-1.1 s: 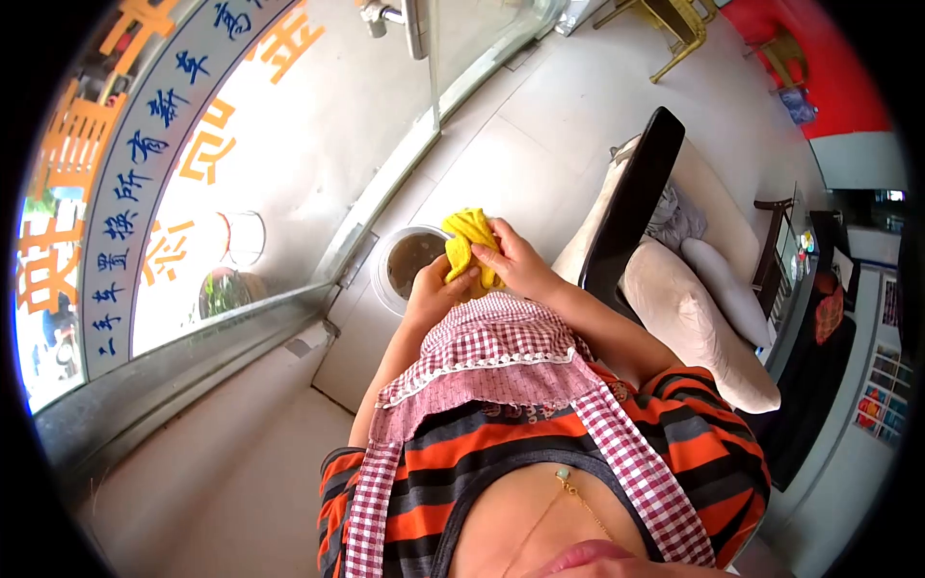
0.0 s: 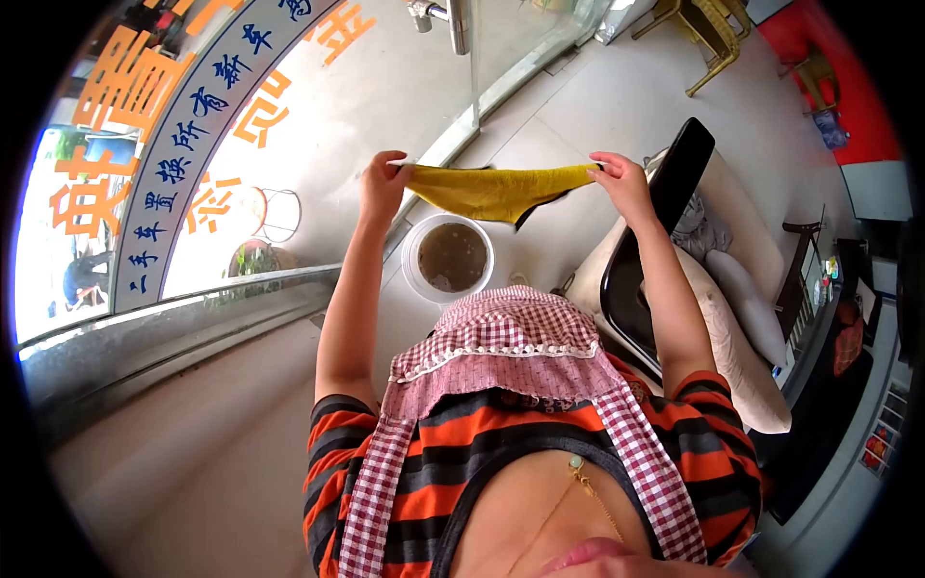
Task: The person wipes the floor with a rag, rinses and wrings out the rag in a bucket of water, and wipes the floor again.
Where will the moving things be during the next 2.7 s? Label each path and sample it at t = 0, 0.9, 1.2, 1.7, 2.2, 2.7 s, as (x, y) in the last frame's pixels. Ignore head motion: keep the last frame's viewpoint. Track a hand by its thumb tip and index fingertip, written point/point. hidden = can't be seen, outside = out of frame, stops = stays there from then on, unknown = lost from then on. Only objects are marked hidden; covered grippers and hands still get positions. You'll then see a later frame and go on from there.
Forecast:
yellow rag with black backing: (499, 192) (492, 235) (483, 263) (455, 223) (544, 241) (495, 225)
left hand: (408, 164)/(404, 157) (480, 206)/(491, 196) (485, 225)/(507, 209) (443, 189)/(467, 171) (531, 244)/(538, 213) (466, 232)/(489, 223)
right hand: (591, 174)/(591, 159) (495, 207)/(481, 223) (498, 210)/(503, 205) (490, 275)/(475, 217) (567, 216)/(540, 198) (492, 239)/(484, 231)

